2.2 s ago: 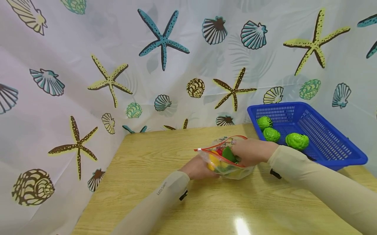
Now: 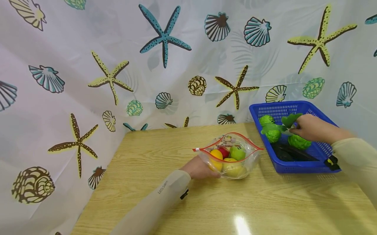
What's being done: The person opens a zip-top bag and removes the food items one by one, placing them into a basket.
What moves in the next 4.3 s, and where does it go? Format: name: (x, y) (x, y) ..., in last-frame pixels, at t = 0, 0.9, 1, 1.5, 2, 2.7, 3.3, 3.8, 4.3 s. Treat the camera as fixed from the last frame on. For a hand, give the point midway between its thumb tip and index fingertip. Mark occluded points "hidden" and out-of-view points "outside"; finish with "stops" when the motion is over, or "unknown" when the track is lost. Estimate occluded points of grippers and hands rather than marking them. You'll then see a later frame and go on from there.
yellow potato: (233, 168) (233, 168) (233, 168) (233, 168) (233, 168) (233, 169) (232, 167) (230, 157) (249, 139)
right hand: (284, 128) (245, 138) (237, 143) (231, 161) (232, 158) (230, 165) (230, 163) (226, 156) (244, 138)

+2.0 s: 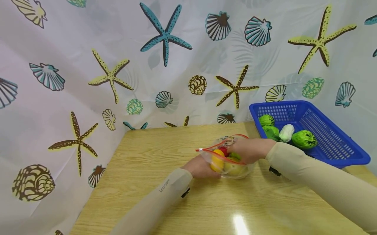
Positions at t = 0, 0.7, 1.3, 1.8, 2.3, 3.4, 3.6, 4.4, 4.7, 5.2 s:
yellow potato: (234, 168) (233, 167) (232, 166) (230, 156) (250, 137) (311, 154) stops
right hand: (232, 157) (231, 164) (230, 162) (227, 155) (245, 137) (295, 143) (278, 142) (225, 154) (219, 156) (217, 155)

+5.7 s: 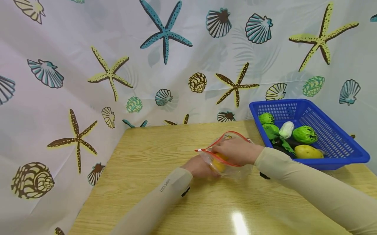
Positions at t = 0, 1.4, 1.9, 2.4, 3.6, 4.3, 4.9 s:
small orange-yellow pumpkin: (219, 161) (276, 134) (297, 141) stops
right hand: (217, 154) (275, 134) (295, 133) (275, 136) (226, 155) stops

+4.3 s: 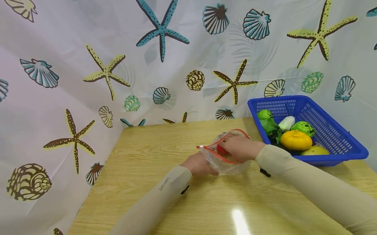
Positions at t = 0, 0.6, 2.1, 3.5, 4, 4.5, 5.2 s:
red fruit: (222, 149) (225, 153) (286, 142) (291, 149) stops
green pear: (237, 152) (237, 152) (237, 152) hidden hidden hidden (230, 155)
right hand: (222, 150) (222, 152) (279, 138) (233, 157) unknown

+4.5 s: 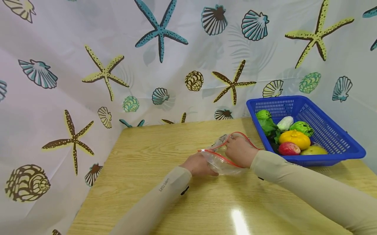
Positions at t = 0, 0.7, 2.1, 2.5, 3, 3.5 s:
clear zip-top bag with red seal: (227, 155) (226, 155) (230, 153) (230, 148) (222, 146) (222, 145)
green pear: hidden (229, 155) (281, 125) stops
left hand: (216, 165) (217, 161) (217, 161) (218, 154) (200, 139) (213, 141)
right hand: (232, 152) (226, 154) (275, 122) (248, 128) (232, 147) (227, 155)

